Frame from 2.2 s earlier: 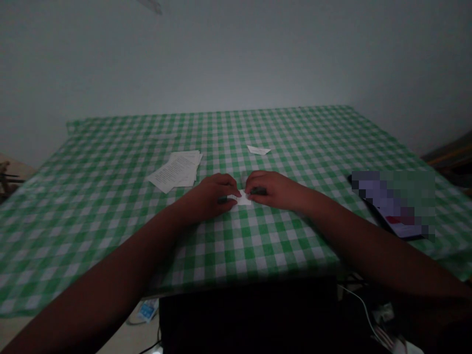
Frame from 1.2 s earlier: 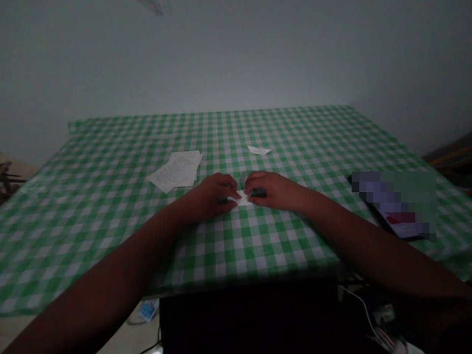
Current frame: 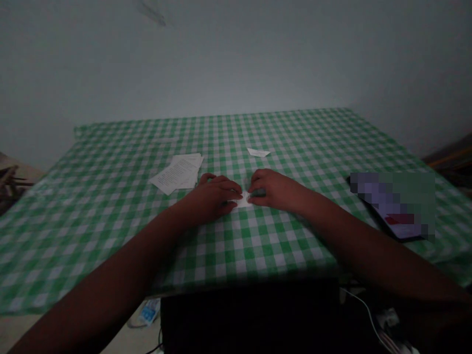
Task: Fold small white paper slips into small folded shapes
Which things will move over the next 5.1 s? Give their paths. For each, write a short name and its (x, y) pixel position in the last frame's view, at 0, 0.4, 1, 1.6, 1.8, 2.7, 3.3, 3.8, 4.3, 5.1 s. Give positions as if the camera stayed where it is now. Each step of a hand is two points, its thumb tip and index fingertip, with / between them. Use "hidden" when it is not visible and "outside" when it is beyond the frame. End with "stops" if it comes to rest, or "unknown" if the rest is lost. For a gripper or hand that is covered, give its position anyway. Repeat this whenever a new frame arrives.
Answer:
right hand: (250, 202)/(247, 197) (254, 187)/(251, 190) (247, 195)/(247, 196) (248, 202)/(247, 206) (251, 195)/(249, 195) (248, 192)/(254, 191) (250, 192)/(255, 192) (249, 192)/(253, 193) (245, 202)/(248, 201) (246, 196)/(252, 197)

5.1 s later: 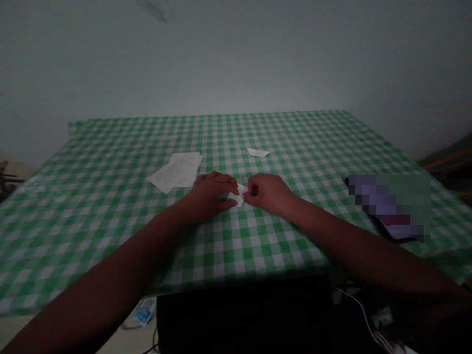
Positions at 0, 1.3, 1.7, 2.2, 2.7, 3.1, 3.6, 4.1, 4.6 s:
right hand: (245, 196)/(251, 197) (250, 187)/(254, 189) (246, 195)/(252, 196) (249, 191)/(254, 193) (243, 202)/(249, 203) (243, 201)/(247, 199) (251, 185)/(253, 184) (244, 205)/(238, 199) (240, 208)/(238, 199)

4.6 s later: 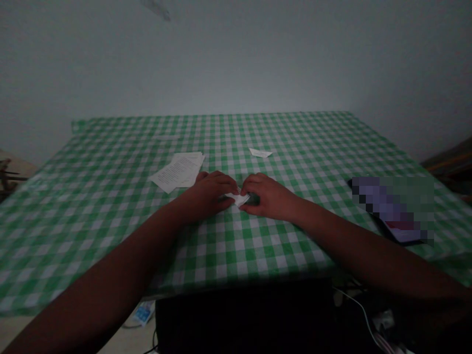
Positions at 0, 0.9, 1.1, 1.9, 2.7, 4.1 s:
small folded white paper slip: (239, 199) (244, 186) (244, 185) (241, 184) (240, 183) (242, 187)
left hand: (232, 201)/(238, 197) (235, 201)/(246, 199) (238, 205)/(250, 201) (238, 205)/(248, 194) (233, 198)/(245, 195) (233, 206)/(243, 201)
right hand: (243, 208)/(241, 199) (251, 189)/(257, 192) (252, 186)/(257, 191) (260, 177)/(262, 183) (257, 189)/(247, 184) (247, 187)/(247, 187)

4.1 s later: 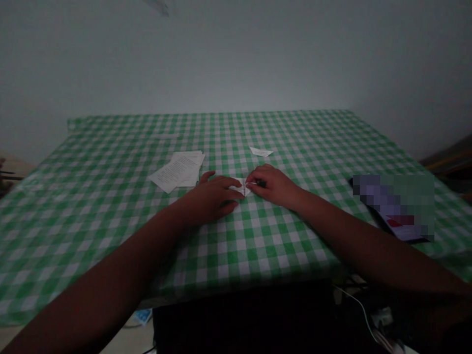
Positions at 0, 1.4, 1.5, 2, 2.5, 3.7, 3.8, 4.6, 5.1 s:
right hand: (248, 187)/(248, 187) (255, 197)/(240, 187) (255, 197)/(242, 187) (255, 196)/(243, 186) (255, 196)/(243, 185) (257, 197)/(242, 185) (258, 197)/(243, 185) (249, 192)/(250, 184) (258, 182)/(262, 176)

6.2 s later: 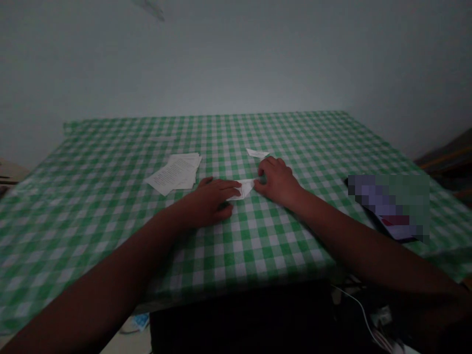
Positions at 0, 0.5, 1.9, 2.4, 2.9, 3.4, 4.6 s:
left hand: (231, 209)/(243, 197) (228, 209)/(242, 198) (226, 209)/(243, 196) (225, 210)/(243, 196) (228, 207)/(242, 199) (227, 199)/(236, 196) (236, 194)/(233, 192)
right hand: (257, 181)/(260, 177) (245, 194)/(250, 186) (245, 197)/(252, 188) (254, 184)/(260, 179) (251, 191)/(244, 191) (251, 199)/(239, 200) (252, 204)/(238, 207)

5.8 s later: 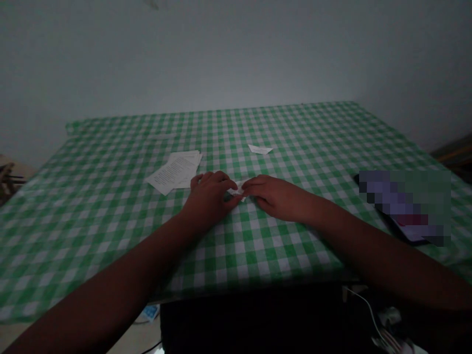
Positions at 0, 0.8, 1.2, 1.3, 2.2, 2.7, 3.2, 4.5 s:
left hand: (241, 197)/(237, 192) (236, 194)/(235, 191) (236, 194)/(235, 190) (236, 195)/(235, 191) (237, 202)/(240, 199) (234, 203)/(240, 198) (236, 193)/(239, 195) (228, 190)/(237, 191)

